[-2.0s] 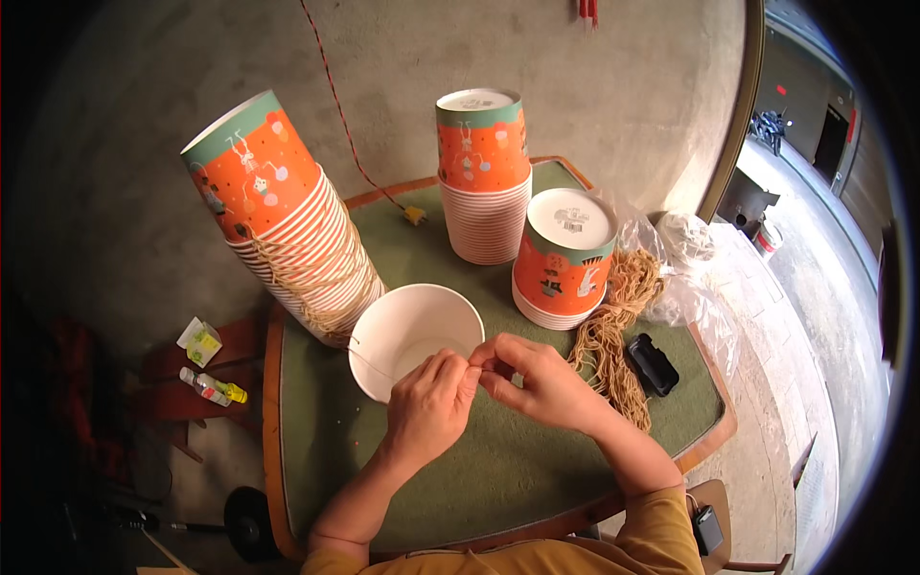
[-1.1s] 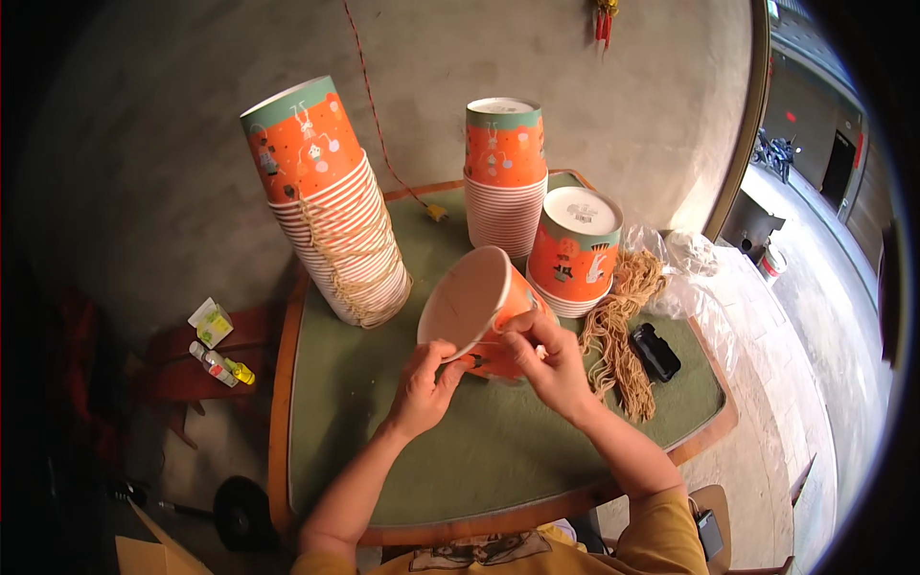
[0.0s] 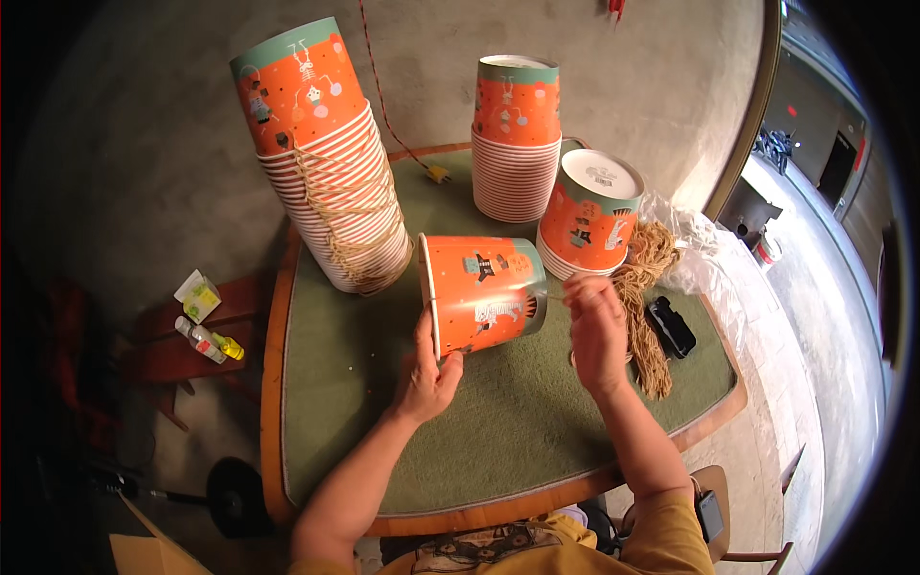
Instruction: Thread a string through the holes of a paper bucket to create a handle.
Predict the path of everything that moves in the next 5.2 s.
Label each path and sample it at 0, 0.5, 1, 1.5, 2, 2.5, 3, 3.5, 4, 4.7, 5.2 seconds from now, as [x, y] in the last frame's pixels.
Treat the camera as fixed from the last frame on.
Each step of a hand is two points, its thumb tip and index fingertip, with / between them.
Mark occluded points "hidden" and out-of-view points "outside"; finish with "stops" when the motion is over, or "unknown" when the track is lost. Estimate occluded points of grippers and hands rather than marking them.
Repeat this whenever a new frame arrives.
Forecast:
orange paper bucket with green band: [482, 293] [485, 292] [487, 290] [488, 291] [488, 293] [486, 293] [482, 289] [416, 288] [425, 277] [427, 267] [434, 267]
piece of tan twine: [529, 298] [503, 335] [521, 298] [524, 297] [528, 299] [528, 300] [517, 284] [474, 319] [496, 282] [482, 281] [490, 277]
left hand: [453, 353]/[430, 302] [453, 352]/[432, 304] [466, 358]/[453, 319] [472, 359]/[457, 321] [464, 364]/[468, 319] [467, 353]/[481, 337] [460, 341]/[466, 344] [475, 309]/[463, 309] [477, 290]/[470, 292] [484, 288]/[486, 286] [494, 292]/[503, 285]
right hand: [585, 291]/[579, 300] [515, 358]/[521, 356] [484, 375]/[492, 373] [483, 368]/[493, 369] [480, 367]/[490, 365] [483, 366]/[494, 365] [484, 355]/[501, 353] [469, 348]/[475, 346] [519, 272]/[527, 262] [500, 274]/[487, 274] [505, 268]/[493, 261]

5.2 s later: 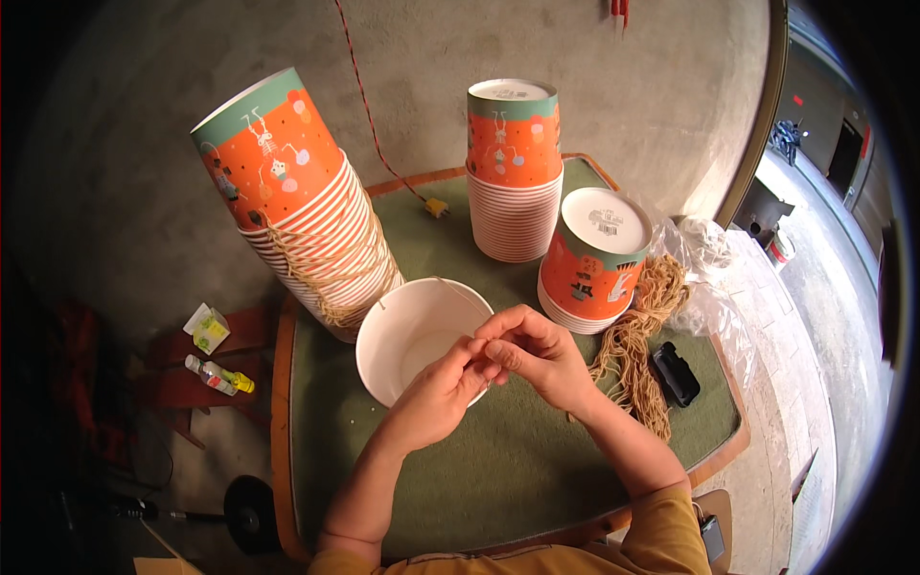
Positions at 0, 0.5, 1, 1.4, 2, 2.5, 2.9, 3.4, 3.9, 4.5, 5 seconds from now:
orange paper bucket with green band: [423, 342] [425, 341] [427, 343] [427, 344] [425, 343] [436, 347] [482, 394] [472, 396] [477, 390] stops
piece of tan twine: [480, 351] [490, 358] [485, 363] [487, 364] [487, 349] [487, 344] [530, 376] [523, 395] [493, 400] [488, 405] [475, 413]
left hand: [485, 363]/[495, 353] [484, 368]/[485, 366] [491, 371]/[501, 351] [489, 378]/[496, 377] [491, 374]/[490, 376] [511, 399]/[501, 394] [540, 448]/[548, 433] [522, 429]/[518, 424] [519, 428]/[516, 421] [519, 429]/[510, 420] [518, 432]/[513, 429]
right hand: [494, 346]/[482, 336] [496, 341]/[487, 332] [486, 355]/[479, 348] [488, 340]/[482, 336] [491, 338]/[483, 333] [501, 355]/[492, 351] [554, 414]/[547, 406] [545, 436]/[538, 426] [522, 431]/[511, 426] [497, 394]/[494, 400] [526, 441]/[507, 426]

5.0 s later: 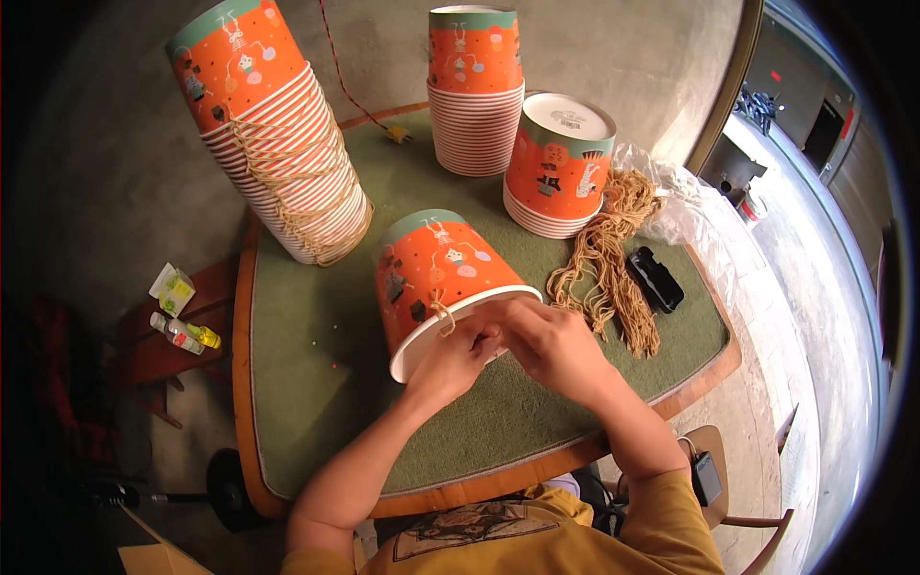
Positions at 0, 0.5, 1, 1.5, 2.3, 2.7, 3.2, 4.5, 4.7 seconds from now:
piece of tan twine: [447, 319] [445, 321] [436, 326] [434, 326] [420, 334] [425, 333] [432, 331] [401, 339] [406, 336]
left hand: [495, 343]/[489, 343] [491, 340]/[490, 344] [493, 336]/[491, 348] [490, 343]/[494, 343] [483, 344]/[479, 335] [485, 343]/[478, 334] [490, 347]/[483, 337] [470, 324]/[465, 323] [484, 326]/[481, 328]
right hand: [505, 343]/[483, 323] [510, 356]/[517, 344] [504, 358]/[509, 349] [506, 358]/[504, 352] [509, 353]/[513, 342] [506, 352]/[512, 338] [506, 353]/[513, 344] [508, 372]/[508, 363] [507, 375]/[505, 363]

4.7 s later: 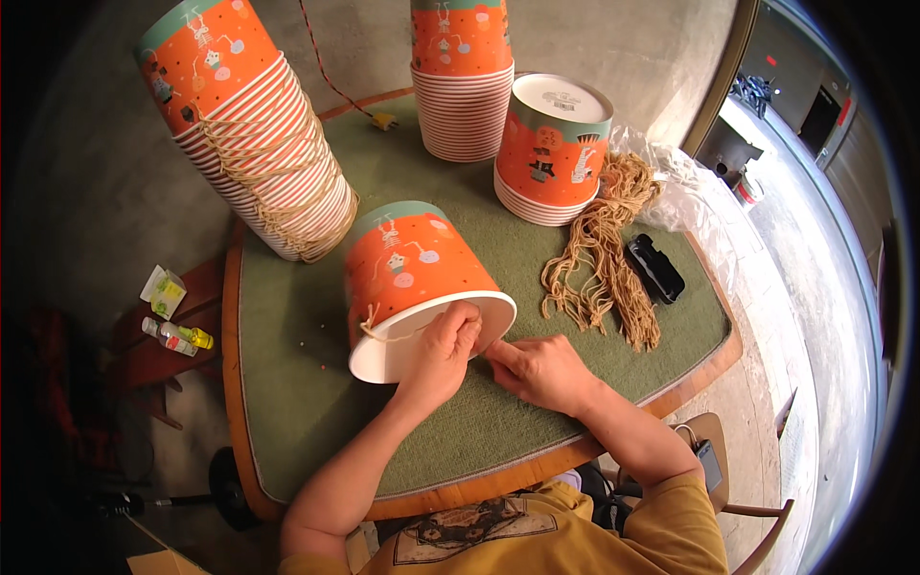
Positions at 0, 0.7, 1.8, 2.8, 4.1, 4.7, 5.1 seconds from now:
orange paper bucket with green band: [424, 289] [434, 283] [439, 282] [435, 282] [442, 277] [433, 280] [430, 281]
piece of tan twine: [394, 335] [418, 323] [434, 310] [440, 318] [464, 303] [435, 315] [431, 321]
left hand: [474, 321]/[472, 323] [465, 364]/[467, 346] [469, 353]/[463, 349] [461, 346]/[451, 336] [460, 362]/[461, 349] [453, 352]/[448, 351] [452, 352]/[447, 350]
right hand: [500, 371]/[498, 359] [488, 372]/[484, 357] [482, 369]/[483, 342] [474, 359]/[482, 348] [473, 356]/[481, 349] [471, 363]/[474, 346] [471, 362]/[472, 351]

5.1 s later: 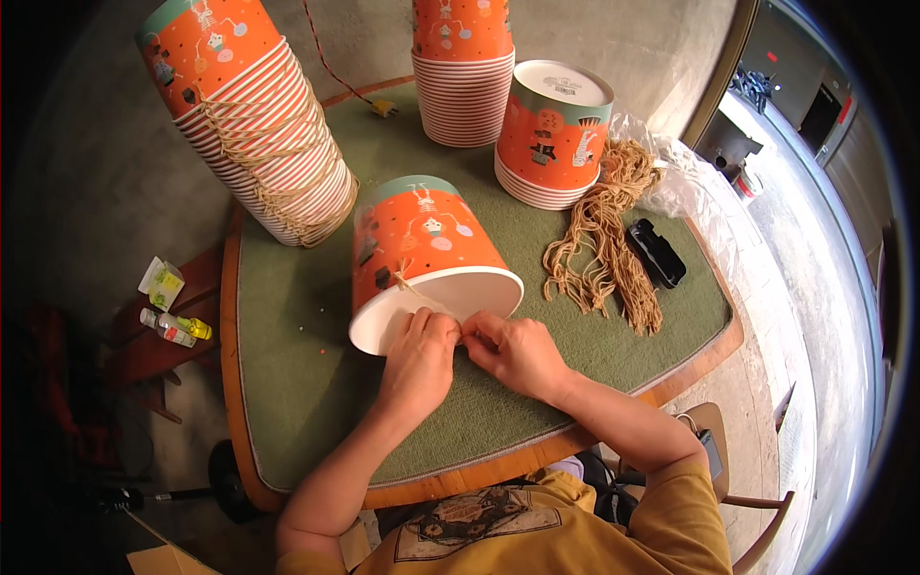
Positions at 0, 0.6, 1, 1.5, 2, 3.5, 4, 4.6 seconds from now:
orange paper bucket with green band: [431, 263] [436, 260] [437, 260] [431, 259] [415, 264] stops
piece of tan twine: [433, 303] [448, 298] [449, 297] [435, 302] [412, 315] [404, 325] [399, 323] [406, 317]
left hand: [454, 335]/[448, 333] [453, 355]/[450, 337] [456, 347]/[450, 339] [449, 349]/[445, 345] [449, 346]/[439, 339] stops
right hand: [472, 345]/[474, 334] [473, 343]/[470, 334] [469, 344]/[470, 335] [477, 351]/[484, 337] [482, 350]/[490, 344] [487, 373]/[464, 358] [483, 359]/[474, 340] [478, 371]/[463, 356]

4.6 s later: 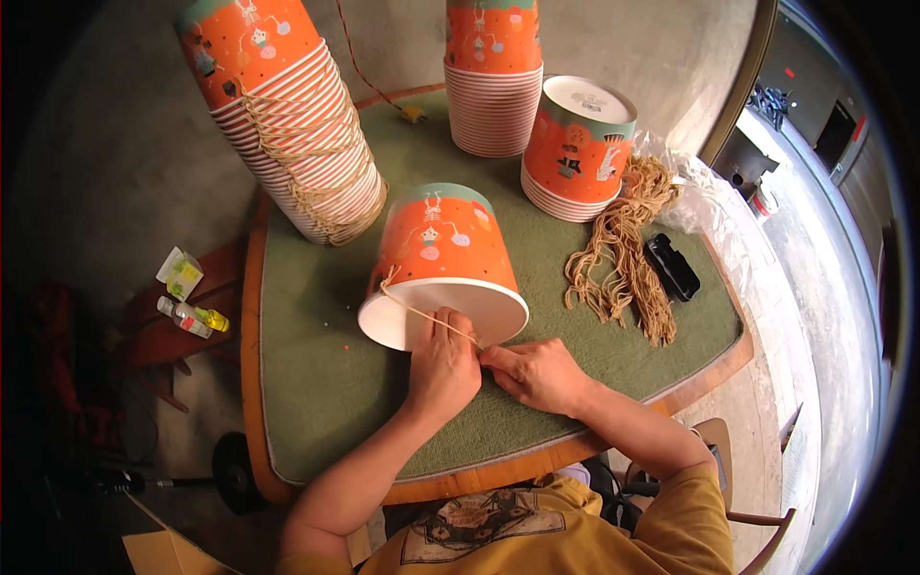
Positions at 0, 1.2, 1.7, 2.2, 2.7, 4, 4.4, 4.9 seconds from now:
orange paper bucket with green band: [443, 267] [448, 272] [452, 273] [438, 276] [472, 212] [452, 218] [433, 201] [432, 199]
piece of tan twine: [431, 319] [443, 318] [445, 323] [438, 335] [481, 205] [497, 164] [408, 124] [514, 165]
left hand: [469, 343]/[466, 331] [467, 348]/[466, 330] [470, 349]/[466, 332] [471, 350]/[465, 339] [382, 283]/[355, 251] [380, 214]/[404, 205] [364, 213]/[414, 211] [367, 216]/[415, 214]
right hand: [498, 375]/[485, 360] [495, 376]/[483, 362] [501, 371]/[494, 355] [522, 356]/[497, 337] [523, 203]/[511, 205] [531, 149]/[529, 148] [526, 145]/[515, 151] [513, 161]/[516, 179]

